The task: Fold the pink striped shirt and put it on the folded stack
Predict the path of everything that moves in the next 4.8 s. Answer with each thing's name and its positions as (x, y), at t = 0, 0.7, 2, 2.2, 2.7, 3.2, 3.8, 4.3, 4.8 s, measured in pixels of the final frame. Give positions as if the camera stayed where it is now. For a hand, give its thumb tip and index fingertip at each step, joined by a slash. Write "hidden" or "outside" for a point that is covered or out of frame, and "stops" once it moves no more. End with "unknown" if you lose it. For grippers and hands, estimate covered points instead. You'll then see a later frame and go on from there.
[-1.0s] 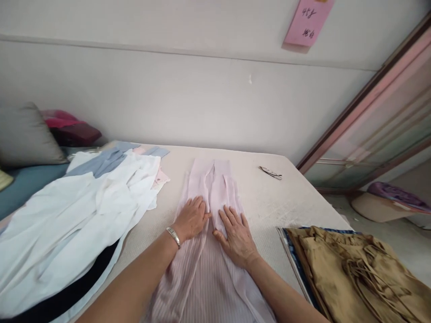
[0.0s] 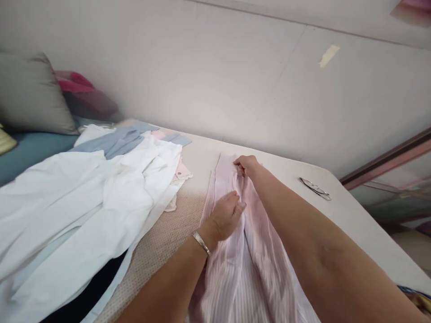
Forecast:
pink striped shirt: (241, 247) (246, 252) (241, 253) (248, 252) (239, 253) (237, 253) (251, 249) (251, 258) (250, 259)
left hand: (246, 202)/(248, 200) (213, 179)/(228, 185) (227, 200)/(228, 189) (223, 197)/(222, 186) (218, 192)/(213, 184) (218, 194)/(212, 179) (251, 231)/(255, 217) (247, 230)/(256, 223) (246, 220)/(257, 207)
right hand: (231, 158)/(235, 160) (262, 201)/(258, 204) (260, 198)/(261, 202) (264, 183)/(265, 184) (226, 189)/(219, 183) (231, 176)/(229, 178) unknown

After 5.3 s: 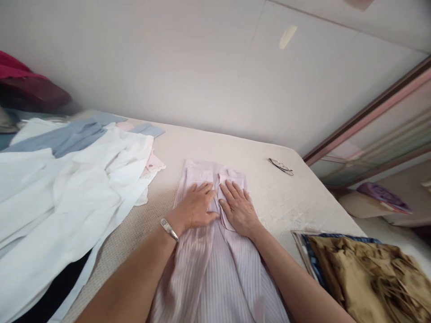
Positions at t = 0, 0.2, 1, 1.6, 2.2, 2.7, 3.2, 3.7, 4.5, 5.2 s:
pink striped shirt: (215, 242) (217, 247) (217, 248) (215, 249) (214, 244) (211, 243) (211, 252) (220, 295) stops
left hand: (217, 213)/(219, 196) (207, 214)/(215, 205) (211, 207)/(216, 209) (209, 193)/(211, 183) (206, 196)/(206, 180) (201, 190)/(199, 178) (200, 192)/(199, 178) (190, 254)/(186, 224) (170, 295)/(166, 300) outside/(142, 319)
right hand: (221, 201)/(220, 185) (222, 200)/(221, 186) (222, 200)/(221, 185) (221, 200)/(221, 185) (208, 176)/(210, 174) (211, 173)/(213, 172) (201, 188)/(201, 176) (256, 274)/(248, 232) (303, 295)/(287, 289) outside

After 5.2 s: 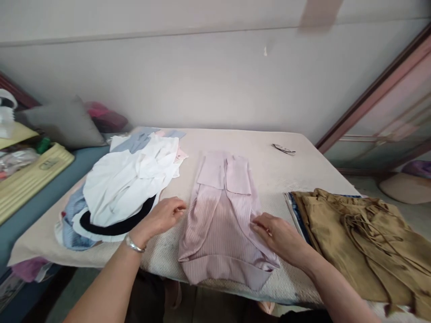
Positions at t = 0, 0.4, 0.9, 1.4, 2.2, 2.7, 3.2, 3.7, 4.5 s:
pink striped shirt: (224, 214) (224, 214) (228, 216) (227, 215) (228, 214) (227, 221) (225, 224) (220, 206) (221, 204)
left hand: (181, 214)/(185, 216) (178, 221)/(182, 223) (165, 271)/(193, 250) (178, 262)/(195, 252) (172, 264)/(192, 248) (173, 273)/(195, 264) (185, 210)/(188, 212) (200, 179)/(198, 183) (202, 183)/(199, 173)
right hand: (255, 225)/(255, 232) (284, 223)/(277, 223) (299, 270)/(267, 239) (283, 267)/(256, 247) (282, 276)/(267, 261) (279, 274)/(269, 273) (268, 221)/(268, 224) (241, 186)/(245, 190) (241, 184)/(247, 176)

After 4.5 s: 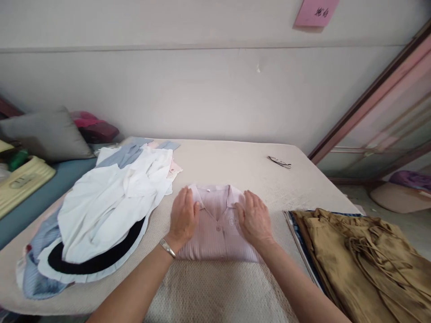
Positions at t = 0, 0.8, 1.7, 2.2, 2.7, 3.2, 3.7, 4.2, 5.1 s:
pink striped shirt: (217, 226) (220, 225) (216, 225) (227, 232) (417, 272) (385, 275) (404, 285) (410, 285) (410, 285)
left hand: (196, 203)/(193, 190) (186, 223)/(186, 220) (192, 215)/(189, 220) (213, 218)/(214, 212) (399, 267)/(368, 236) (386, 283)/(359, 259) (382, 253)/(345, 222) (377, 258)/(342, 222) unknown
right hand: (239, 204)/(244, 193) (250, 209)/(250, 201) (243, 214)/(245, 223) (264, 212)/(261, 210) outside outside outside (371, 228)/(366, 218) (391, 249)/(387, 230)

